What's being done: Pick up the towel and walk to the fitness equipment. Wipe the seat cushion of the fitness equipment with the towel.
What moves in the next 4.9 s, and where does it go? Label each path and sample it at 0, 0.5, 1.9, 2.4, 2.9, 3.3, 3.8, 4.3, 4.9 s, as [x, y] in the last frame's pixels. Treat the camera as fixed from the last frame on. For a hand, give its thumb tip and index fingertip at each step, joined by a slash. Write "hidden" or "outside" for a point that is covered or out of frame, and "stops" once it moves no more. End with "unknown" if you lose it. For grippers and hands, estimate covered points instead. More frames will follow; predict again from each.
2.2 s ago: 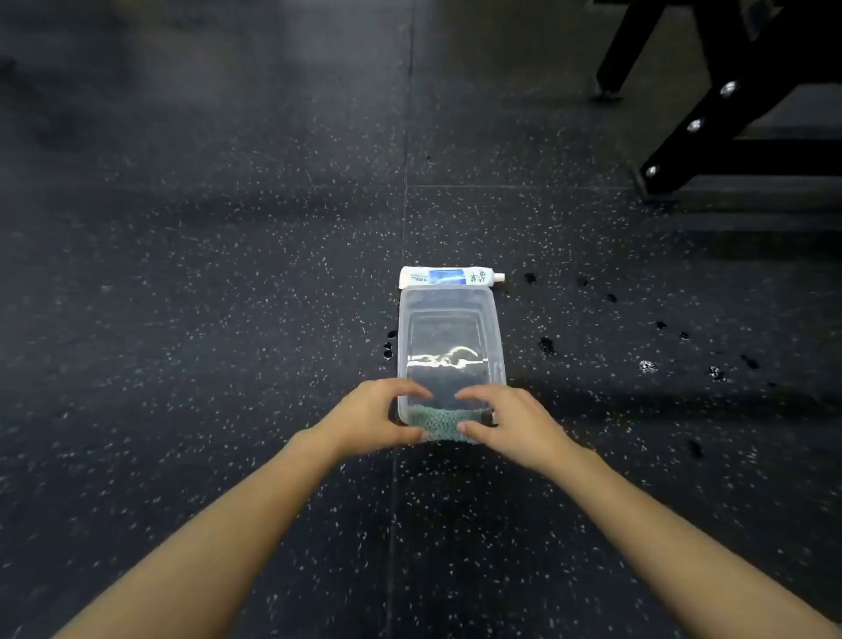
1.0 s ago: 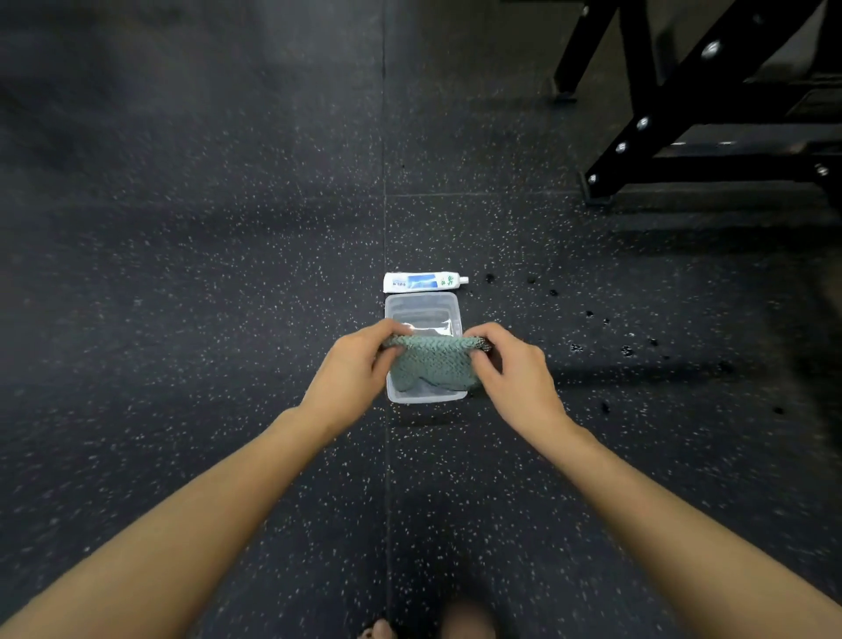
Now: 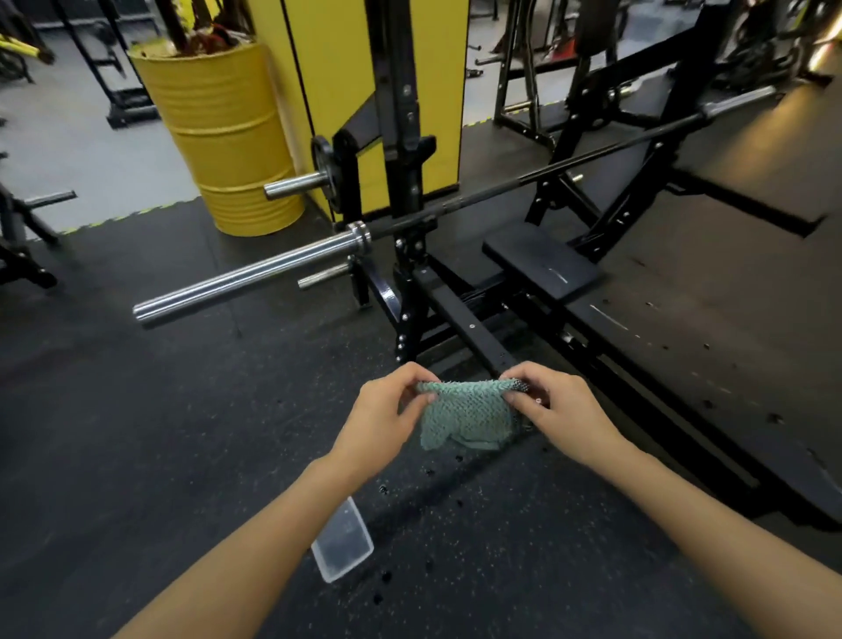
teal towel: [468, 412] [664, 292] [541, 225] [526, 236] [510, 238] [501, 242] [507, 237] [505, 237] [526, 232]
left hand: [430, 396]/[438, 393] [623, 278]/[632, 272] [525, 223]/[530, 218] [511, 233]/[514, 230] [497, 230]/[499, 228] [493, 241]/[490, 233] [499, 243]/[490, 234] stops
right hand: [505, 396]/[498, 392] [694, 279]/[695, 272] [555, 219]/[550, 216] [532, 224]/[529, 223] [511, 223]/[508, 224] [502, 239]/[494, 230] [501, 241]/[492, 233] [495, 242]/[487, 234] [514, 234]/[508, 225]

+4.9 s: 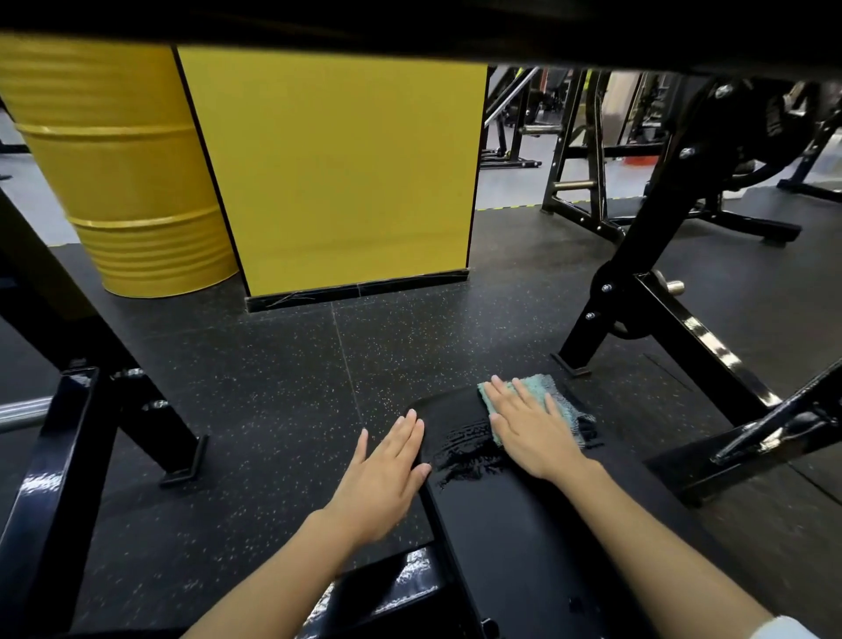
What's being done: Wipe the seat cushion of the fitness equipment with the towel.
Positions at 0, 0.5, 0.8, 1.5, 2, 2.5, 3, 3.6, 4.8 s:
teal towel: [533, 408] [551, 400] [522, 405] [534, 407] [477, 445] [494, 448] [481, 495] [512, 519] [578, 440]
left hand: [431, 460]/[423, 412] [429, 463]/[427, 410] [428, 460]/[429, 411] [420, 454]/[426, 414] [417, 456]/[426, 413] [411, 453]/[427, 414] [397, 454]/[426, 413] [428, 460]/[428, 410] [466, 479]/[461, 422]
right hand: [495, 409]/[487, 377] [526, 401]/[515, 372] [486, 405]/[479, 373] [499, 405]/[493, 374] [448, 450]/[436, 411] [457, 447]/[453, 406] [449, 509]/[424, 451] [477, 532]/[452, 475] [540, 433]/[536, 398]

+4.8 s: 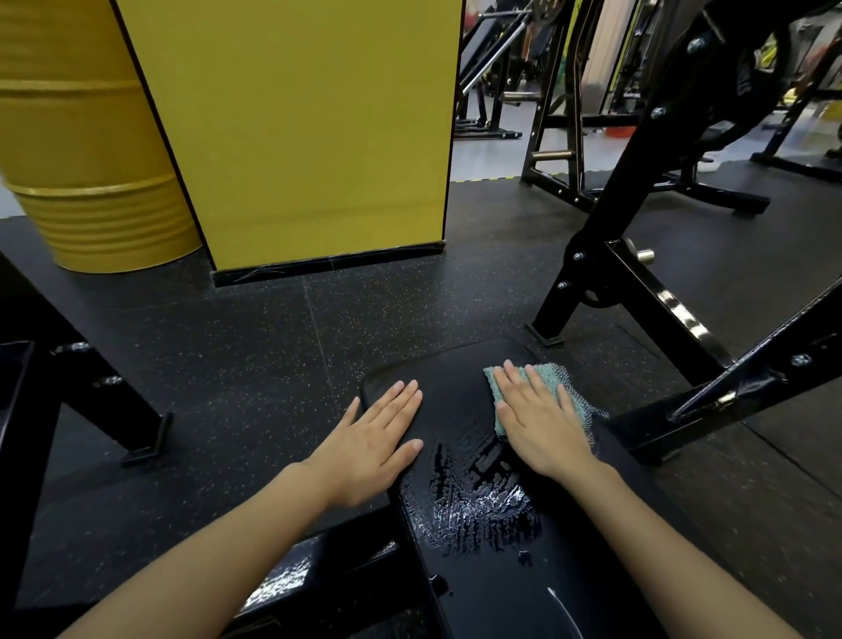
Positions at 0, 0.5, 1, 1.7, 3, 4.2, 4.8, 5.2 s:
teal towel: [538, 402] [532, 411] [501, 419] [562, 430] [495, 528] [488, 555] [597, 559] [580, 562]
left hand: [420, 441]/[421, 387] [419, 438]/[420, 387] [419, 437]/[420, 387] [422, 440]/[419, 389] [424, 461]/[438, 412] [429, 477]/[440, 417] [458, 518]/[471, 448] [458, 511]/[472, 443]
right hand: [501, 396]/[499, 362] [500, 415]/[488, 377] [461, 422]/[455, 382] [522, 425]/[518, 385] [458, 553]/[431, 474] [448, 579]/[418, 495] [557, 566]/[526, 492] [532, 565]/[509, 489]

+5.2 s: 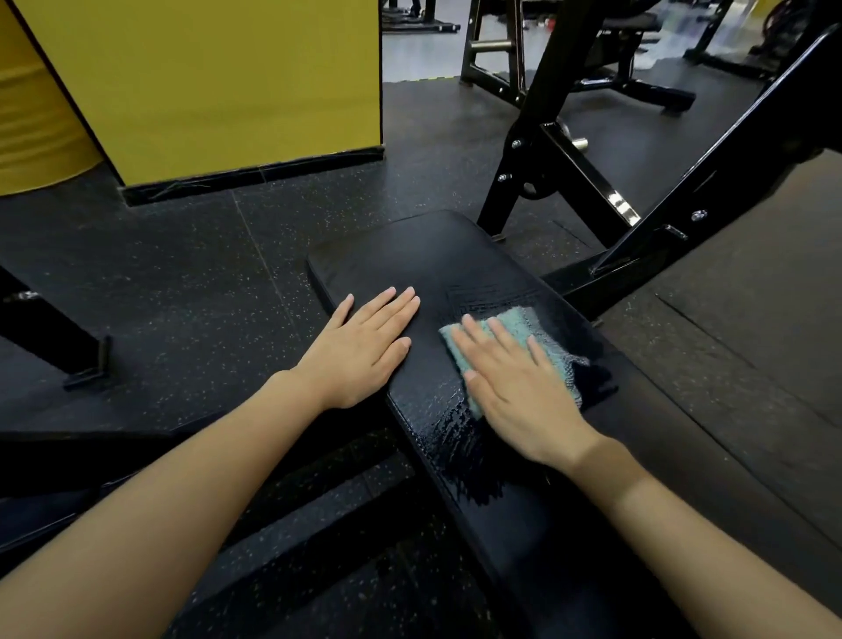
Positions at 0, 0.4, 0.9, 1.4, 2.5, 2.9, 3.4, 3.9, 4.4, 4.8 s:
teal towel: [509, 358] [554, 337] [502, 377] [530, 364] [580, 361] [571, 380] [589, 383] [533, 440] [533, 465] [583, 451]
left hand: [406, 336]/[417, 291] [405, 333]/[416, 291] [407, 338]/[419, 293] [431, 341]/[431, 295] [449, 345]/[445, 304] [453, 354]/[443, 313] [453, 356]/[444, 313] [451, 361]/[441, 321] [456, 366]/[441, 321] [458, 370]/[441, 323]
right hand: [470, 364]/[450, 317] [519, 339]/[503, 301] [469, 389]/[436, 340] [491, 364]/[470, 320] [550, 368]/[528, 323] [531, 380]/[514, 337] [551, 392]/[534, 351] [508, 462]/[475, 413] [492, 494]/[473, 428] [558, 482]/[522, 425]

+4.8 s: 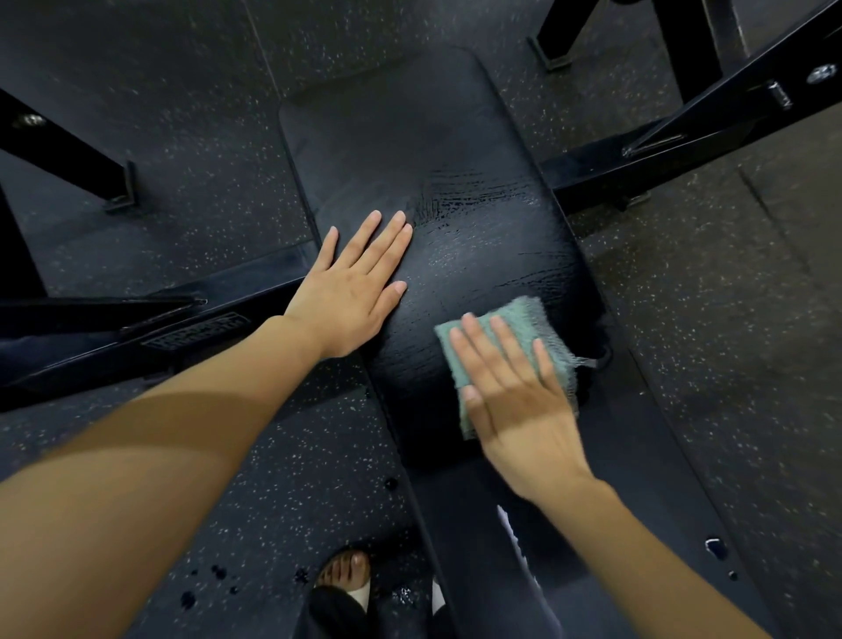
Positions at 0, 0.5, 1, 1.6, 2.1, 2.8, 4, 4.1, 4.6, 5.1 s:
teal towel: [508, 365] [451, 399] [571, 375] [588, 393] [598, 372] [601, 446] [528, 474] [489, 491] [588, 472] [498, 524]
left hand: [401, 280]/[404, 221] [403, 290]/[404, 231] [418, 331]/[426, 272] [442, 358]/[456, 305] [444, 354]/[458, 300] [449, 357]/[459, 299] [436, 389]/[452, 329] [437, 390]/[453, 329] [436, 399]/[452, 338] [444, 429]/[454, 361]
right hand: [475, 387]/[463, 332] [414, 433]/[399, 374] [529, 380]/[529, 325] [552, 415]/[540, 354] [565, 391]/[549, 334] [558, 464]/[543, 402] [478, 484]/[484, 418] [439, 511]/[440, 442] [547, 485]/[544, 421] [462, 552]/[448, 485]

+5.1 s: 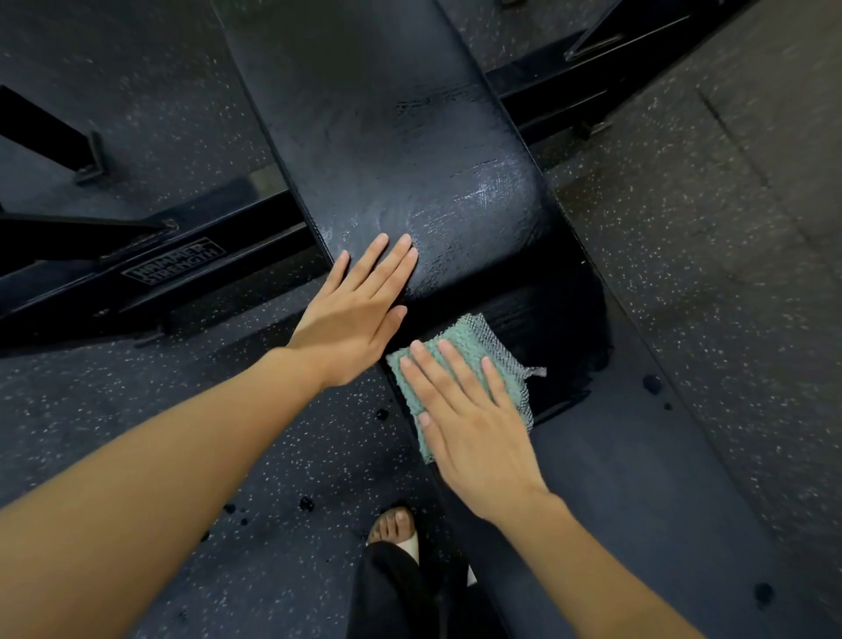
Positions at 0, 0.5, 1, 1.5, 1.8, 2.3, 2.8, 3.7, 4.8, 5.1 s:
teal towel: [460, 385] [534, 375] [544, 382] [499, 430] [603, 372] [622, 414] [589, 305] [599, 403] [507, 486] [585, 464]
left hand: [404, 304]/[411, 248] [412, 313]/[417, 257] [426, 334]/[429, 277] [430, 347]/[441, 293] [453, 356]/[472, 303] [491, 370]/[508, 317] [491, 368]/[507, 314] [493, 367]/[507, 314] [482, 384]/[500, 330] [482, 387]/[499, 333]
right hand: [430, 410]/[415, 358] [489, 388]/[491, 330] [510, 409]/[494, 355] [472, 465]/[450, 409] [572, 396]/[555, 342] [588, 435]/[571, 380] [577, 319]/[561, 269] [561, 422]/[551, 366] [466, 513]/[459, 449] [549, 480]/[540, 420]

